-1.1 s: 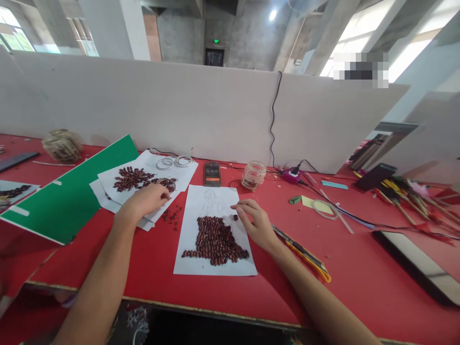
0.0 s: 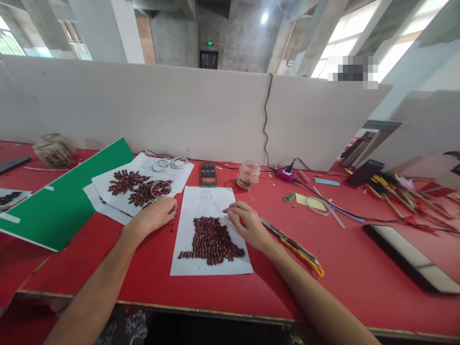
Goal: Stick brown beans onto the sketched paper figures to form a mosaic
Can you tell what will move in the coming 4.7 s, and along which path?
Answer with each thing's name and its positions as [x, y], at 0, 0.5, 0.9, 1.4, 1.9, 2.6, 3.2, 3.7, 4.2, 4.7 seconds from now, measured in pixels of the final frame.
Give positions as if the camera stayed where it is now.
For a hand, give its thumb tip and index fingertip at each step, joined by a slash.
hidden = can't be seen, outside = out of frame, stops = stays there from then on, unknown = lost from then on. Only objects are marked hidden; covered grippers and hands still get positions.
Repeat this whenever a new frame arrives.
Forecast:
brown bean: [193, 211] [222, 211] [222, 212] [218, 219] [219, 219] hidden hidden hidden hidden hidden
brown bean: hidden hidden hidden hidden hidden hidden [174, 210] [178, 210] [217, 214] [215, 216]
right hand: [230, 212]/[222, 214] [228, 214]/[223, 213] [226, 212]/[223, 213] [224, 218]/[224, 223] [224, 220]/[220, 223] [230, 222]/[217, 220] [236, 216]/[221, 210] [235, 214]/[222, 211] [224, 218]/[217, 217] [222, 218]/[220, 222]

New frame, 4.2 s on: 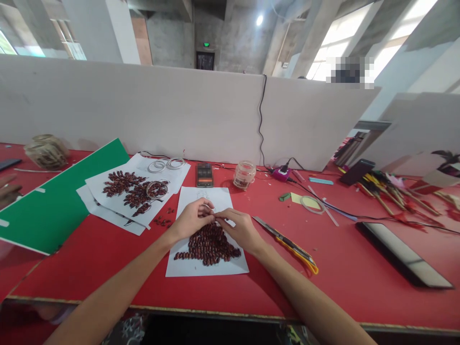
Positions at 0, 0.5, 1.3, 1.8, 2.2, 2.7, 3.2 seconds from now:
left hand: [214, 217]/[213, 209] [206, 215]/[213, 215] [213, 227]/[219, 216] [212, 227]/[217, 214] [185, 207]/[189, 209] [160, 214]/[162, 220] [172, 211]/[175, 214]
right hand: [219, 218]/[213, 218] [218, 218]/[216, 222] [230, 225]/[215, 223] [232, 222]/[214, 224] [232, 221]/[213, 222] [237, 212]/[219, 208] [237, 210]/[222, 208]

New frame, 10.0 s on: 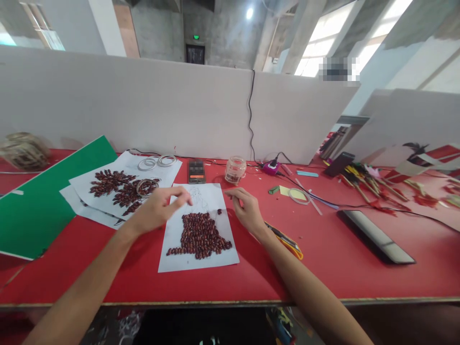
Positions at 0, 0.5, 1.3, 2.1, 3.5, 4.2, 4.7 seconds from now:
thin roll of double-sided tape: [147, 188] [147, 188] [147, 188] [147, 187] [189, 199] [183, 196] [185, 199]
left hand: [186, 199]/[190, 208] [209, 235]/[218, 219] [153, 222]/[159, 225] [145, 194]/[149, 194] [196, 205]/[199, 206] [189, 201]/[190, 202] [192, 203]/[196, 203]
right hand: [234, 197]/[223, 194] [226, 209]/[212, 198] [227, 206]/[217, 200] [253, 222]/[246, 206] [201, 203]/[204, 204] [210, 197]/[211, 192] [200, 207]/[195, 199]

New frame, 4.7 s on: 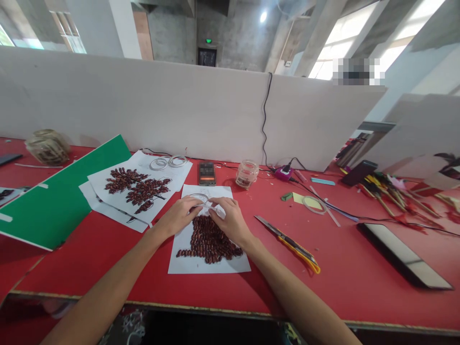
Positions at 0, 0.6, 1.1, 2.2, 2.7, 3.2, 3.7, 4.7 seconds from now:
thin roll of double-sided tape: [197, 201] [198, 201] [183, 200] [172, 192] [172, 193] [172, 193] [172, 192] hidden
left hand: [204, 206]/[207, 206] [204, 208]/[208, 211] [197, 201]/[198, 207] [200, 200]/[200, 204] [199, 204]/[197, 206] [195, 213]/[194, 214] [196, 217]/[192, 214] [198, 222]/[192, 212]
right hand: [211, 210]/[207, 202] [208, 209]/[208, 209] [208, 210]/[204, 211] [215, 205]/[214, 203] [218, 205]/[217, 211] [215, 211]/[217, 215] stops

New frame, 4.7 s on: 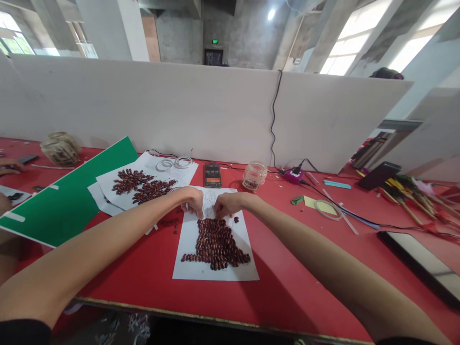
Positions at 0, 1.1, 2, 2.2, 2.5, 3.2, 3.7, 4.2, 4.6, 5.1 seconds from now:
thin roll of double-sided tape: hidden hidden [177, 194] [177, 194] [177, 194] [207, 197] [208, 197] [213, 203] [213, 203] [211, 195]
left hand: [203, 226]/[197, 215] [212, 220]/[200, 211] [219, 233]/[227, 227] [216, 231]/[225, 223] [216, 227]/[224, 221] [215, 200]/[213, 201] [215, 200]/[215, 207] [216, 206]/[220, 208] [217, 207]/[222, 208] [216, 202]/[219, 207]
right hand: [222, 219]/[220, 220] [219, 223]/[226, 217] [238, 235]/[233, 237] [237, 233]/[234, 236] [237, 232]/[235, 237] [220, 207]/[214, 189] [219, 202]/[219, 201] [223, 204]/[224, 195] [221, 208]/[220, 207] [220, 202]/[219, 203]

